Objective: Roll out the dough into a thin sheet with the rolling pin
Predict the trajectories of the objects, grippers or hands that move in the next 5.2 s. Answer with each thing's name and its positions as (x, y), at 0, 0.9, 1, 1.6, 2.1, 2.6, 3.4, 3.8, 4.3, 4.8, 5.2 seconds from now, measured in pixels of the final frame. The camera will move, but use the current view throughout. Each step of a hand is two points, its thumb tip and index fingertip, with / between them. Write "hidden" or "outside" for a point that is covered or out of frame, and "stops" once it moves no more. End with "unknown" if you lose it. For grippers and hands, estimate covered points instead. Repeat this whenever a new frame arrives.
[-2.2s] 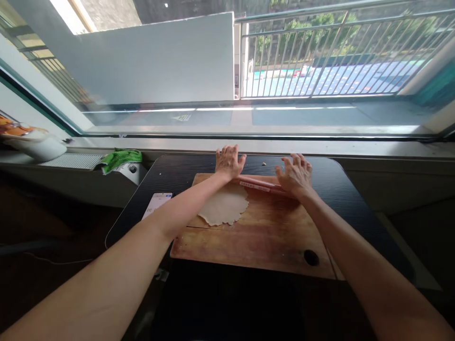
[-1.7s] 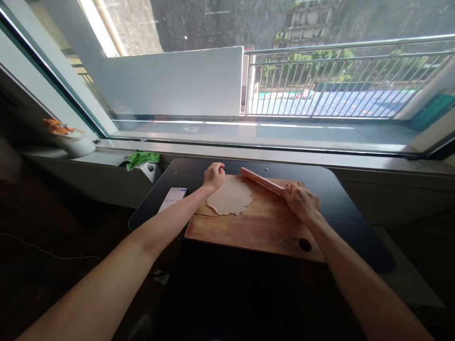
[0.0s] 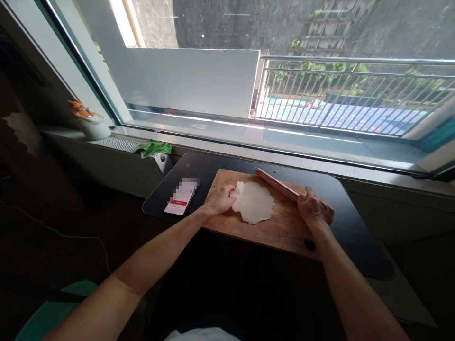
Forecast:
wooden rolling pin with red label: (290, 193) (271, 206) (272, 208) (272, 199) (262, 186) (254, 192) (254, 190) (255, 187) (255, 187) (256, 194) (250, 197)
left hand: (234, 199)/(238, 195) (261, 192)/(261, 184) (261, 190)/(262, 182) (260, 176)/(257, 173) (244, 172)/(246, 167) (246, 179)/(246, 171) (246, 172)/(245, 164) (244, 174)/(241, 167) (245, 176)/(242, 167) (245, 176)/(244, 169) (238, 179)/(235, 173)
right hand: (305, 192)/(304, 196) (275, 194)/(276, 192) (274, 194)/(274, 192) (280, 187)/(279, 184) (267, 179)/(265, 180) (256, 185)/(254, 180) (263, 176)/(261, 170) (263, 176)/(263, 171) (262, 176)/(262, 171) (267, 180)/(267, 176) (267, 188)/(265, 185)

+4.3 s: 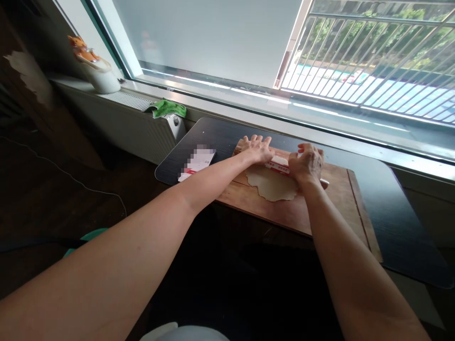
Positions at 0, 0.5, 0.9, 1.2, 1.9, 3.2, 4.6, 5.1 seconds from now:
wooden rolling pin with red label: (282, 165) (282, 173) (276, 176) (275, 179) (275, 176) (274, 181) (275, 176) (275, 176)
left hand: (273, 150)/(269, 140) (273, 151)/(271, 143) (264, 153)/(259, 146) (264, 156)/(260, 149) (266, 152)/(261, 145) (264, 163)/(259, 151) (266, 156)/(262, 146) (266, 156)/(261, 146)
right hand: (294, 152)/(295, 147) (300, 158)/(298, 154) (299, 167)/(295, 163) (292, 169)/(294, 162) (292, 165)/(293, 157) (291, 175)/(288, 169) (291, 168)/(292, 159) (292, 168)/(292, 158)

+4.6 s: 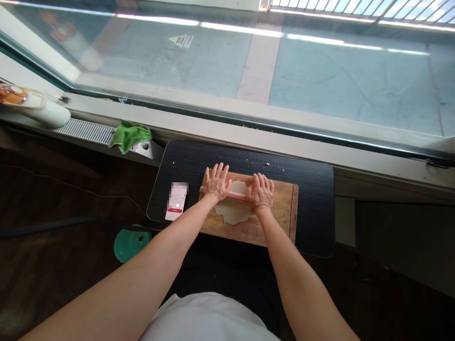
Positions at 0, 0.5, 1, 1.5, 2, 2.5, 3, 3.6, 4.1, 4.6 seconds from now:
right hand: (251, 187)/(253, 175) (252, 187)/(254, 174) (251, 188)/(253, 176) (251, 189)/(252, 179) (251, 189)/(252, 179) (251, 189)/(252, 179) (252, 189)/(250, 181) (249, 180)/(248, 175) (254, 176)/(254, 168) (254, 175)/(255, 165)

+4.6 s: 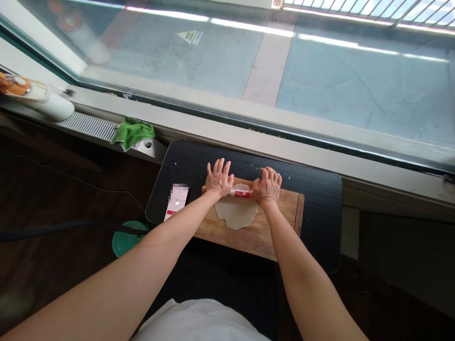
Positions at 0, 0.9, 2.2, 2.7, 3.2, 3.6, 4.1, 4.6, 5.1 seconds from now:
wooden rolling pin with red label: (240, 193) (241, 194) (240, 198) (240, 196) (240, 192) (240, 195) (241, 190) (243, 192) (266, 221)
left hand: (231, 175)/(229, 163) (233, 179)/(231, 166) (232, 186)/(231, 174) (231, 183)/(231, 171) (230, 176)/(230, 164) (231, 179)/(231, 167) (231, 175)/(231, 164) (207, 180)/(209, 172) (221, 198)/(221, 195)
right hand: (258, 180)/(260, 170) (257, 184)/(259, 174) (256, 190)/(256, 180) (257, 188)/(257, 177) (257, 181)/(259, 170) (257, 184)/(258, 174) (258, 179)/(258, 170) (256, 202)/(252, 194) (247, 194)/(251, 185)

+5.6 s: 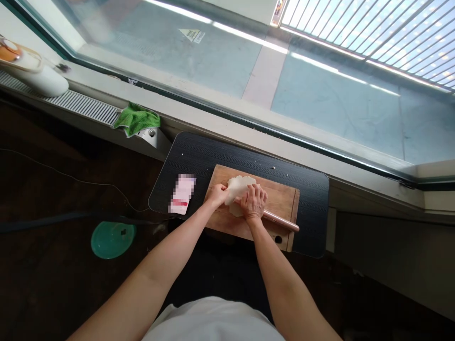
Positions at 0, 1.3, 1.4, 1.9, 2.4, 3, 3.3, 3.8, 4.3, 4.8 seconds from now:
wooden rolling pin with red label: (267, 214) (272, 199) (272, 199) (273, 194) (272, 203) (274, 194) (273, 197) (271, 203) (272, 196) (272, 202)
flat sheet of pale dough: (239, 193) (238, 195) (238, 194) (241, 198) (238, 198) (244, 199) (241, 201) (238, 205) (242, 205) (241, 209)
left hand: (228, 192)/(229, 192) (231, 184)/(231, 189) (232, 182)/(231, 188) (230, 192)/(228, 195) (231, 188)/(231, 191) (227, 193)/(229, 194) (233, 188)/(233, 191) (229, 194)/(230, 198) (228, 196)/(229, 199) (231, 198)/(232, 197)
right hand: (249, 187)/(249, 179) (248, 178)/(254, 169) (248, 179)/(252, 170) (250, 180)/(256, 171) (250, 182)/(254, 174) (255, 178)/(263, 171) (253, 184)/(260, 176) (253, 182)/(258, 173) (255, 181)/(259, 172) (257, 185)/(259, 176)

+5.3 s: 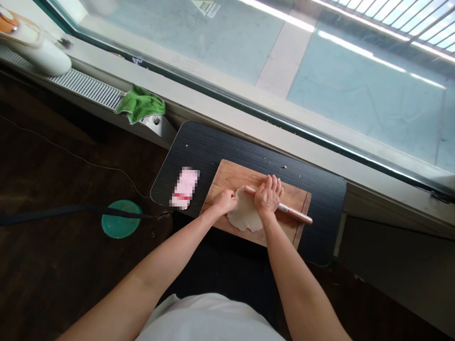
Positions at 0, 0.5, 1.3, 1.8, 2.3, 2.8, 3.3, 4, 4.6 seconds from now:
wooden rolling pin with red label: (279, 206) (277, 209) (286, 215) (281, 217) (279, 218) (280, 210) (278, 217) (282, 211) (284, 208)
flat sheet of pale dough: (246, 210) (245, 211) (244, 203) (241, 203) (239, 203) (242, 206) stops
left hand: (235, 200)/(236, 202) (235, 198)/(236, 201) (234, 191)/(236, 194) (231, 201)/(233, 199) (232, 202)/(233, 200) (230, 201)/(230, 186) (233, 198)/(238, 195) (231, 197)/(234, 189) (231, 198)/(233, 188)
right hand: (264, 186)/(267, 176) (264, 188)/(266, 180) (276, 184)/(272, 189) (258, 189)/(255, 194) (249, 199)/(247, 193) (256, 183)/(252, 178) (255, 186)/(255, 182) (255, 178)/(258, 170) (257, 175)/(259, 169)

